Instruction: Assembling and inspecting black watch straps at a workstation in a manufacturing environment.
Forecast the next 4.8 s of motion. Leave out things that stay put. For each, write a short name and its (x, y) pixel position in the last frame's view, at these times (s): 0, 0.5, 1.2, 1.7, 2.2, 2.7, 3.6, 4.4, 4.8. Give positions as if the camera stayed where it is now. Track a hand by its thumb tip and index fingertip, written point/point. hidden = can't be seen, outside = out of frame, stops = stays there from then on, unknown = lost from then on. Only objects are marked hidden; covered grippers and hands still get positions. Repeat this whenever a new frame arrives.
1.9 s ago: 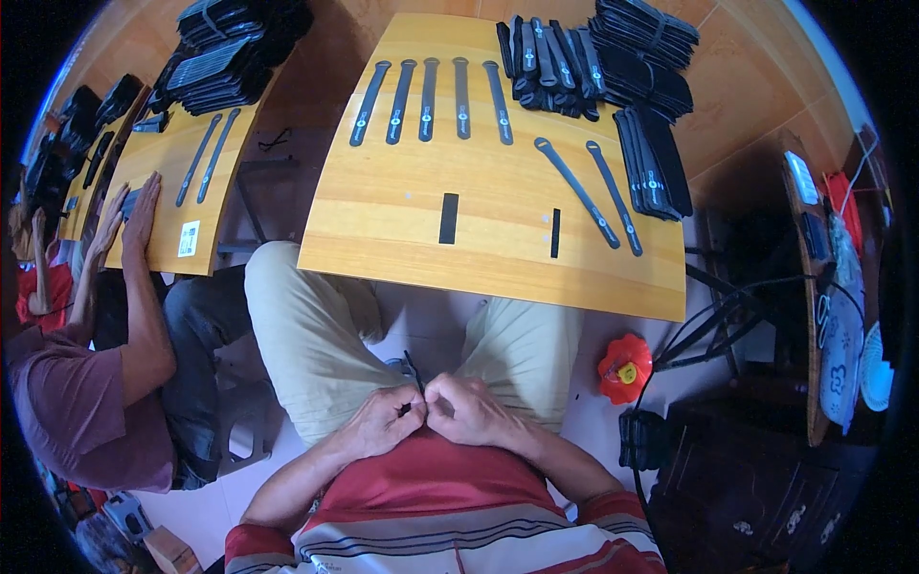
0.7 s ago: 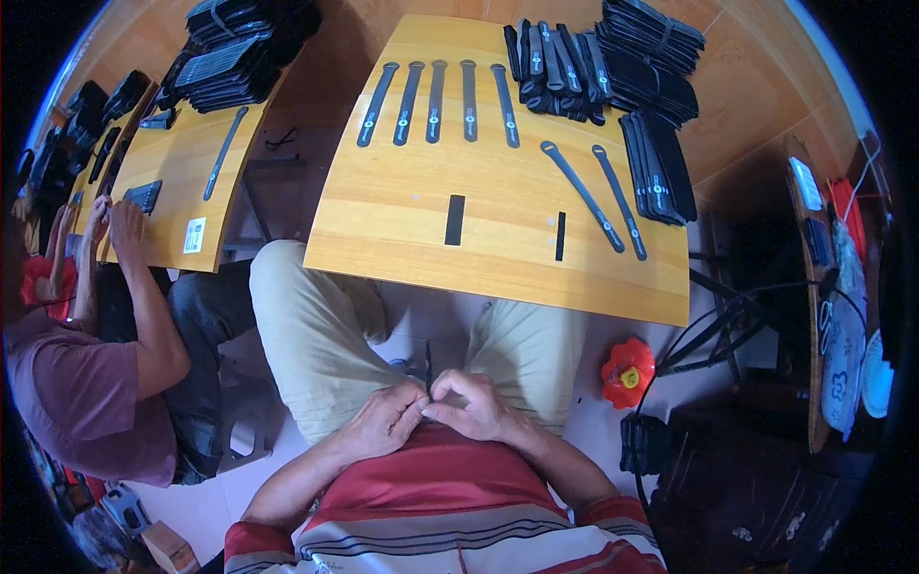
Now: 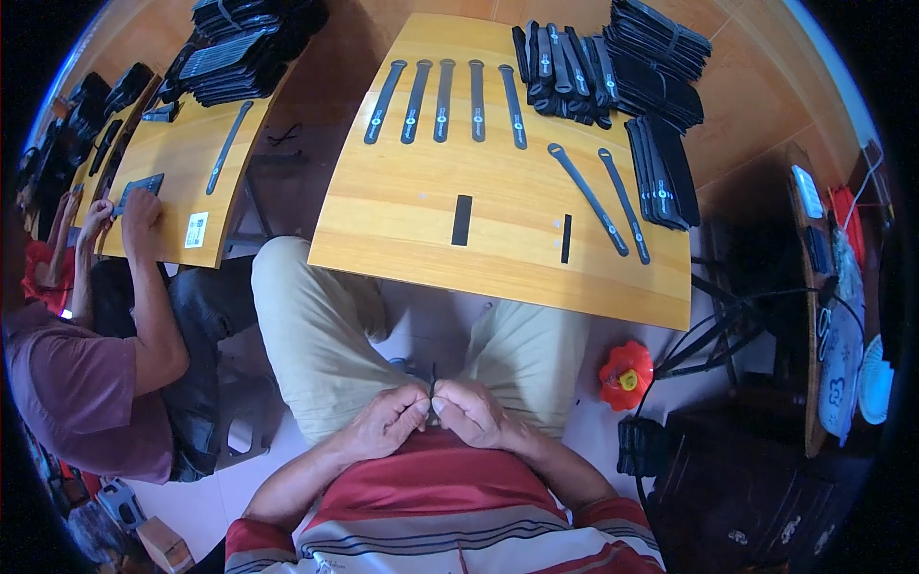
dark strap with white logo: (434, 387) (436, 381) (458, 387) (442, 372) (458, 370) (652, 377) (346, 215) (358, 228) (358, 228)
black strap with loop end: (432, 385) (434, 380) (417, 389) (417, 385) (413, 390) (296, 391) (371, 400) (401, 386) (412, 377)
left hand: (427, 407)/(422, 415) (433, 403)/(424, 407) (388, 388)/(385, 400) (403, 400)/(389, 404) (386, 393)/(376, 403) (233, 385)/(230, 396) (347, 410)/(333, 415) (401, 402)/(389, 404) (413, 394)/(409, 394)
right hand: (438, 404)/(444, 408) (439, 399)/(441, 404) (485, 380)/(478, 391) (448, 399)/(443, 389) (455, 392)/(458, 381) (664, 383)/(661, 381) (388, 244)/(400, 241) (403, 397)/(407, 390) (419, 395)/(421, 387)

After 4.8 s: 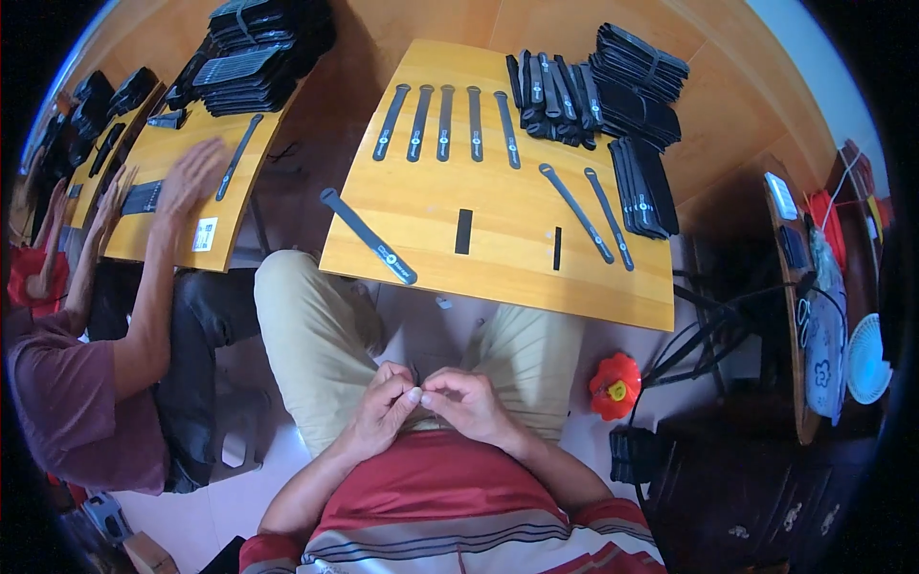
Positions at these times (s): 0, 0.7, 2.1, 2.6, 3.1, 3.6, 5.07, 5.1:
black strap with loop end: (416, 379) (426, 381) (424, 384) (431, 387) (430, 392) (436, 395) (439, 408) (439, 408)
left hand: (419, 394)/(414, 396) (424, 395)/(418, 400) (427, 398)/(420, 399) (426, 390)/(426, 385) (427, 393)/(424, 386) (429, 398)/(433, 397) (438, 417)/(434, 405) (438, 417)/(433, 405)
right hand: (423, 396)/(425, 390) (428, 402)/(429, 393) (430, 405)/(429, 400) (436, 402)/(432, 397) (441, 405)/(435, 401) (444, 400)/(438, 393) (448, 416)/(444, 414) (448, 416)/(444, 413)

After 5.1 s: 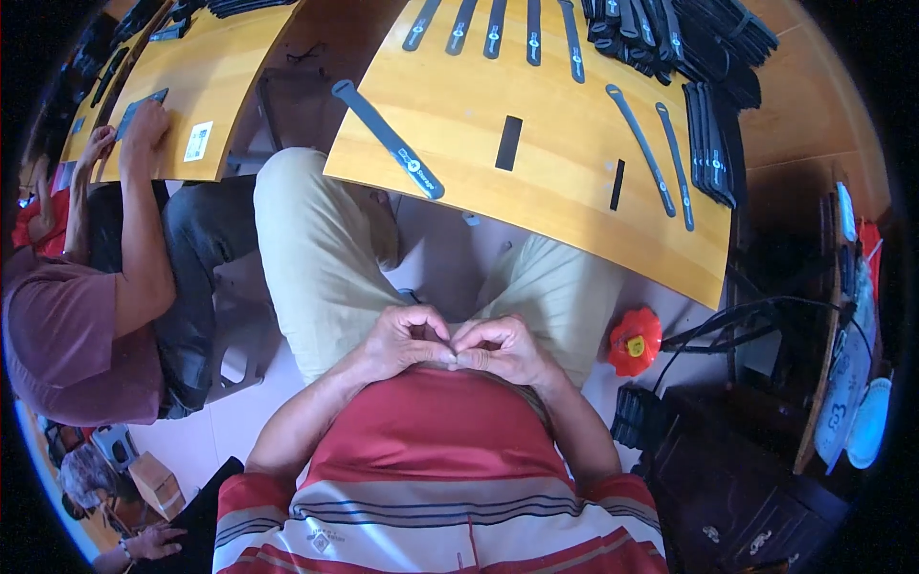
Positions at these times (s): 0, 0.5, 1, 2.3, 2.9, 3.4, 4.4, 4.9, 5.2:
black strap with loop end: (451, 347) (451, 343) (452, 340) (450, 338) (451, 341) (450, 342) (456, 331) (454, 325) (442, 304)
left hand: (449, 358)/(445, 342) (448, 346)/(429, 335) (447, 346)/(445, 341) (444, 341)/(445, 338) (445, 345)/(446, 341) (445, 348)/(446, 345) (450, 340)/(450, 334) stops
right hand: (460, 359)/(456, 355) (460, 352)/(454, 351) (464, 345)/(454, 346) (463, 344)/(454, 342) (463, 346)/(454, 345) (465, 347)/(454, 348) (468, 338)/(461, 335) stops

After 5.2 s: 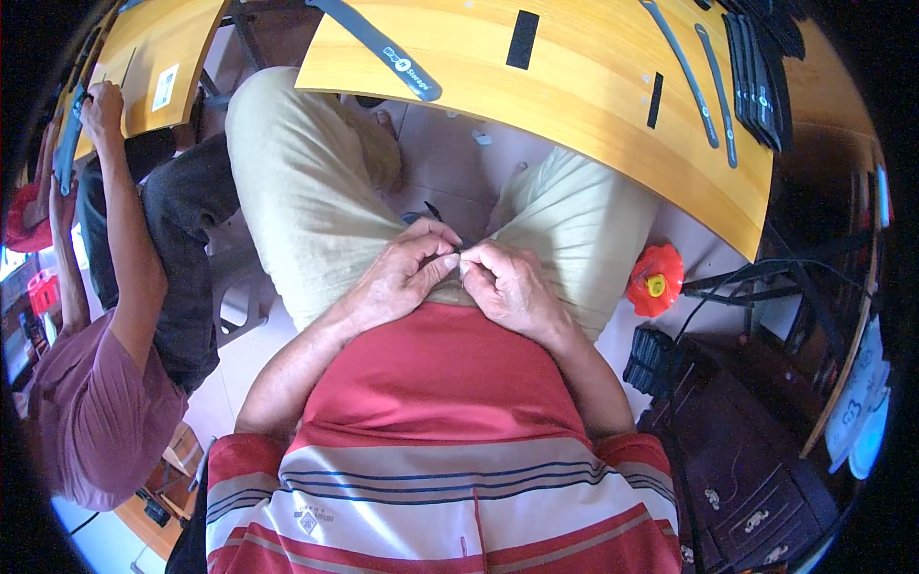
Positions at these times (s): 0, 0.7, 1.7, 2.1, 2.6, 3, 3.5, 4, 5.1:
black strap with loop end: (447, 230) (463, 220) (461, 221) (451, 226) (452, 229) (434, 221) (450, 237) (444, 227) (450, 237)

